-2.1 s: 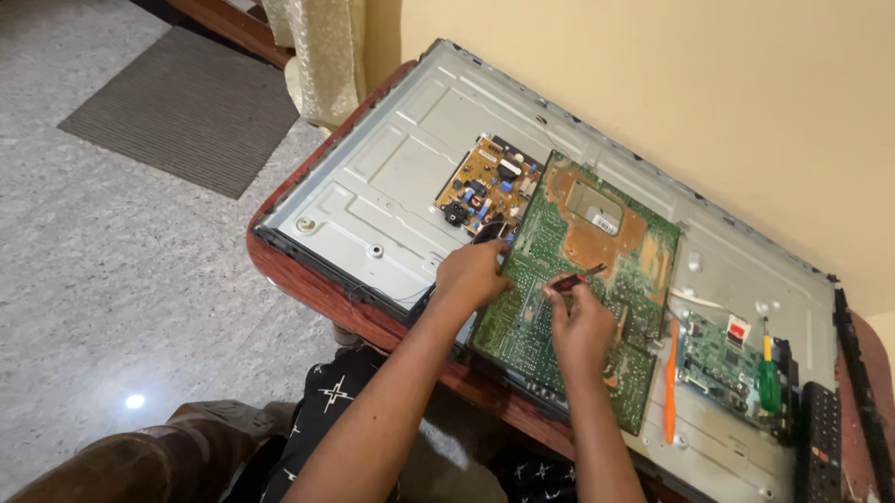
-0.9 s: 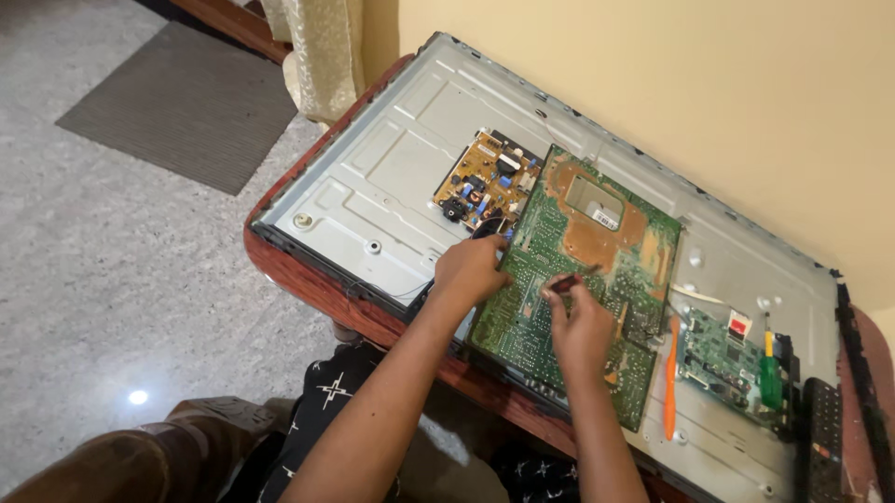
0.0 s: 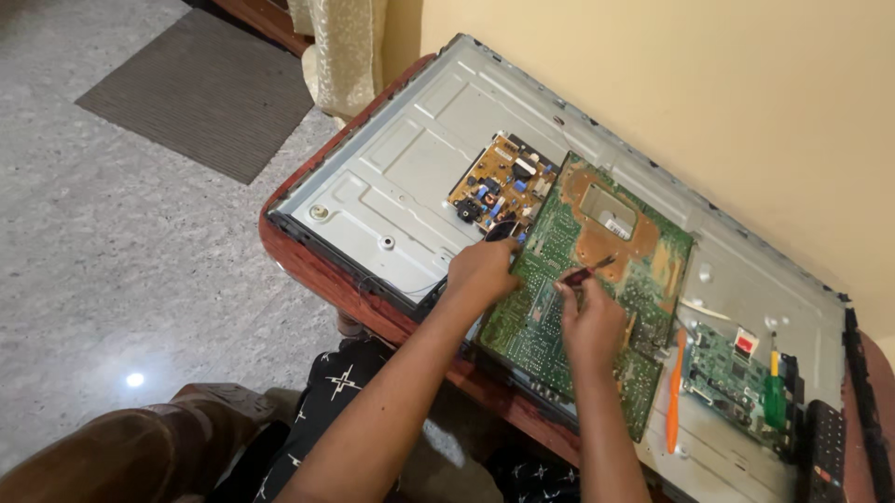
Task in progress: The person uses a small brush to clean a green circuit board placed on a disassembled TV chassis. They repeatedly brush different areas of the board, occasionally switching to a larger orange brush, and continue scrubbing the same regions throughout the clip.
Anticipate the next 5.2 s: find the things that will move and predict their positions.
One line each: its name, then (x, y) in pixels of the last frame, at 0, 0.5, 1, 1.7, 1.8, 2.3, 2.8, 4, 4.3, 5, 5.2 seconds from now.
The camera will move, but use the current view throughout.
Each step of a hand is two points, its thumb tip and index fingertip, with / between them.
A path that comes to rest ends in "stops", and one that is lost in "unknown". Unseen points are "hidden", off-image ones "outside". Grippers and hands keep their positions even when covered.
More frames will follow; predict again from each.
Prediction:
small red and black brush tool: (582, 275) (581, 274) (579, 278) (573, 287) (575, 286) (577, 286) (575, 297) (575, 295) (576, 298) (580, 287) (580, 282)

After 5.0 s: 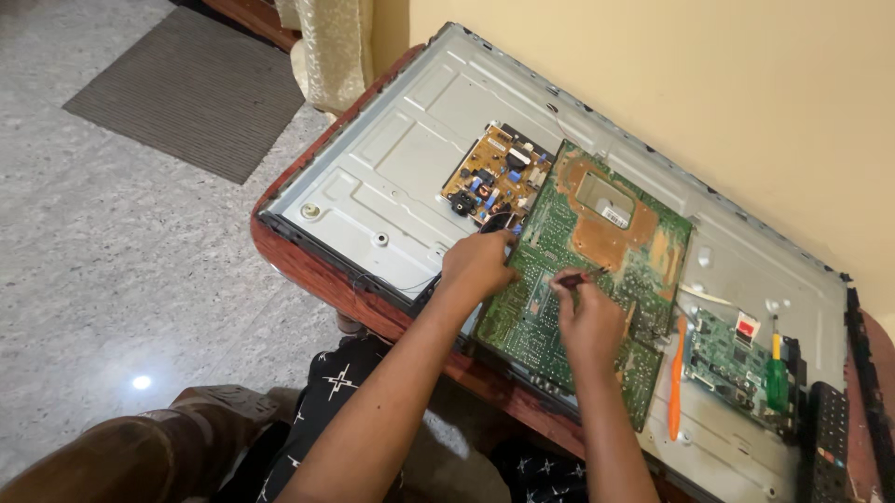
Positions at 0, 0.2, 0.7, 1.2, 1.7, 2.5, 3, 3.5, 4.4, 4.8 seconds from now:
small red and black brush tool: (576, 279) (576, 275) (573, 285) (563, 294) (564, 291) (562, 283) (605, 287) (569, 228) (524, 199) (524, 200)
orange toothbrush: (677, 377) (677, 377) (677, 377) (677, 377) (677, 377) (677, 377) (677, 377) (686, 378) (646, 300) (634, 303)
left hand: (518, 281)/(513, 245) (517, 283)/(511, 246) (517, 282)/(514, 246) (517, 279)/(513, 245) (518, 279)/(512, 243) (515, 278)/(509, 242) (535, 259)/(530, 223) (578, 257)/(579, 244) (540, 212)/(536, 196) (539, 220)/(538, 202)
right hand: (558, 288)/(561, 282) (557, 278)/(562, 275) (562, 285)/(563, 276) (548, 293)/(551, 291) (546, 293)/(547, 287) (549, 287)/(553, 283) (573, 297)/(577, 288) (660, 352)/(666, 343) (659, 338)/(653, 310) (650, 338)/(638, 315)

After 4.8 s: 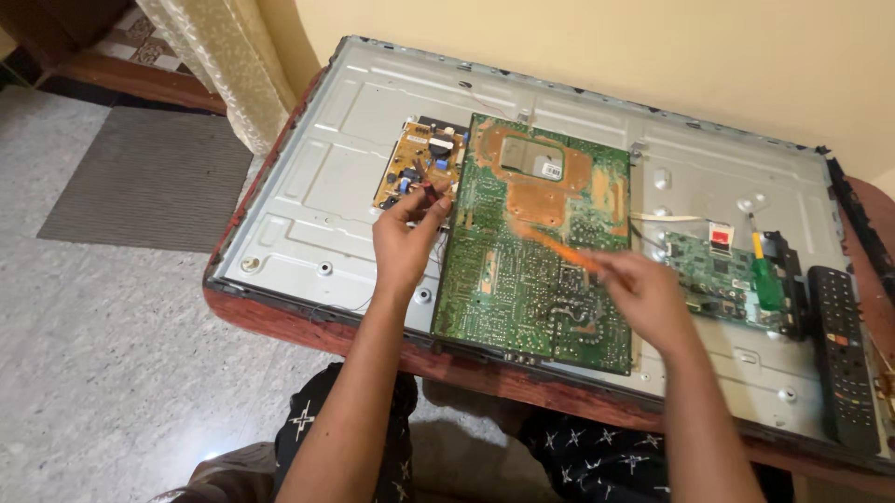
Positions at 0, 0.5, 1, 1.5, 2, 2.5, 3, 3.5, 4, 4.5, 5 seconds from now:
small red and black brush tool: (427, 189) (435, 196) (438, 197) (442, 194) (451, 196) (455, 195) (487, 222) (519, 221) (511, 222) (531, 222) (510, 223)
orange toothbrush: (566, 251) (568, 245) (556, 265) (548, 305) (524, 361) (655, 273) (641, 309) stops
left hand: (446, 202)/(443, 185) (451, 207)/(449, 190) (454, 211)/(454, 194) (459, 210)/(458, 193) (467, 213)/(466, 196) (473, 216)/(472, 198) (500, 241)/(503, 227) (460, 219)/(453, 201) (458, 254)/(449, 227) stops
right hand: (598, 279)/(581, 261) (588, 270)/(575, 255) (582, 279)/(565, 270) (561, 307)/(545, 305) (557, 341)/(538, 342) (676, 299)/(684, 269) (531, 259)/(538, 230) (500, 239)/(505, 231) (495, 248)/(505, 230) (509, 241)/(519, 226) (496, 242)/(506, 233)

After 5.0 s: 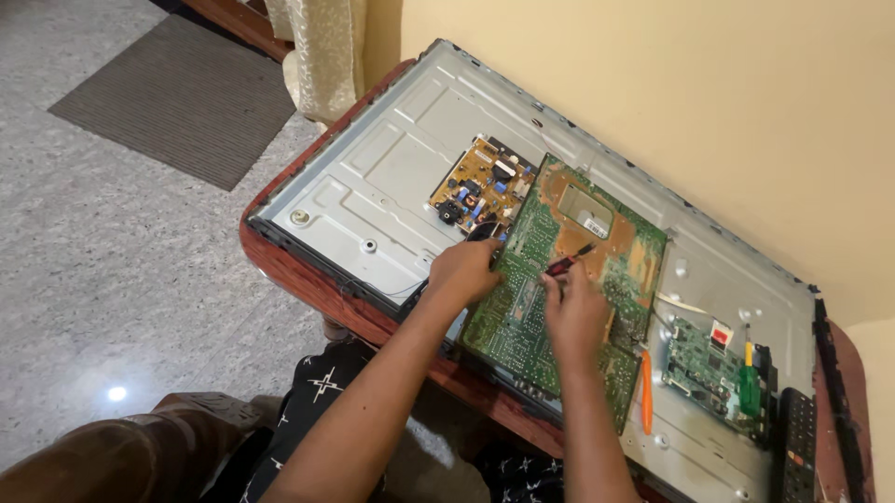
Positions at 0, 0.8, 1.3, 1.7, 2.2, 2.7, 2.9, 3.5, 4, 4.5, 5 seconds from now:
small red and black brush tool: (566, 263) (565, 267) (561, 265) (560, 260) (555, 263) (569, 269) (566, 264) (557, 283) (554, 280) (556, 274) (549, 288)
right hand: (546, 276)/(559, 270) (543, 274)/(555, 269) (541, 275)/(551, 269) (542, 272)/(553, 264) (541, 273)/(552, 263) (547, 280)/(560, 274) (547, 271)/(559, 268) (539, 290)/(548, 283) (535, 286)/(544, 280) (535, 282)/(545, 276) (533, 291)/(541, 284)

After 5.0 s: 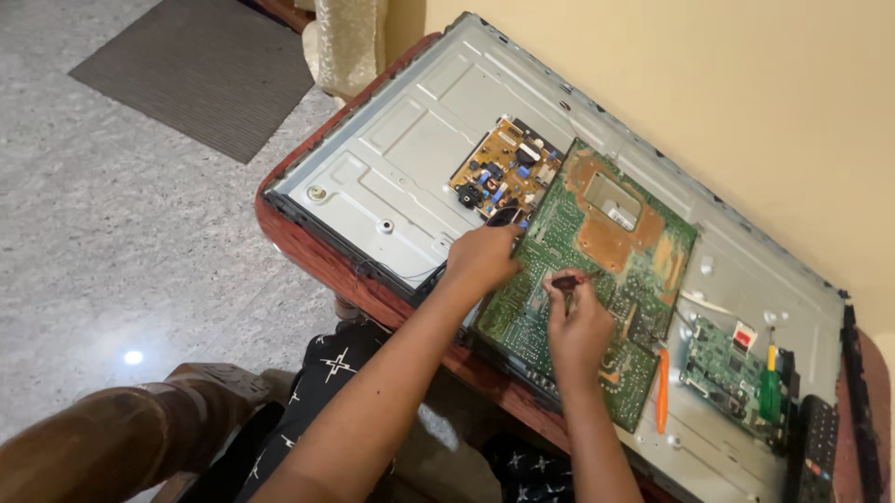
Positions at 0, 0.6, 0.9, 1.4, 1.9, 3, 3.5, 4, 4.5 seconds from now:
right hand: (553, 285)/(561, 278) (554, 285)/(558, 280) (553, 283)/(562, 279) (557, 287)/(563, 280) (559, 279)/(565, 272) (557, 283)/(565, 276) (560, 282)/(567, 270) (565, 290)/(568, 273) (571, 299)/(574, 283)

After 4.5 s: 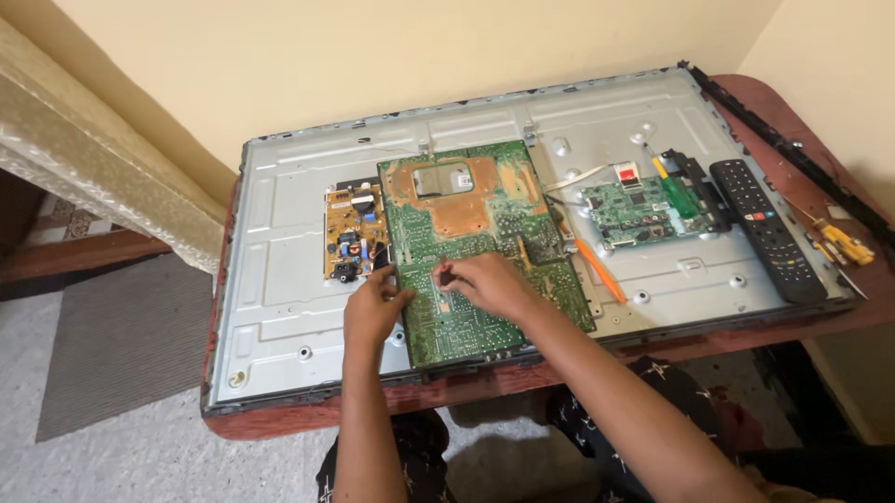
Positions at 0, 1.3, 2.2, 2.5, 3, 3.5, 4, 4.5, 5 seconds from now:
small red and black brush tool: (446, 275) (441, 281) (451, 286) (454, 285) (456, 297) (459, 294) (443, 284) (439, 298) (471, 270)
left hand: (411, 295)/(391, 270) (412, 296)/(389, 270) (415, 296)/(394, 268) (418, 295)/(398, 267) (416, 295)/(395, 267) (416, 296)/(396, 268) (417, 297)/(397, 270) (415, 297)/(398, 271) (466, 287)/(470, 267)
right hand: (447, 287)/(439, 274) (440, 296)/(439, 284) (446, 299)/(446, 287) (449, 298)/(448, 287) (449, 303)/(448, 297) (451, 304)/(448, 298) (446, 295)/(444, 286) (444, 304)/(438, 302) (461, 303)/(473, 295)

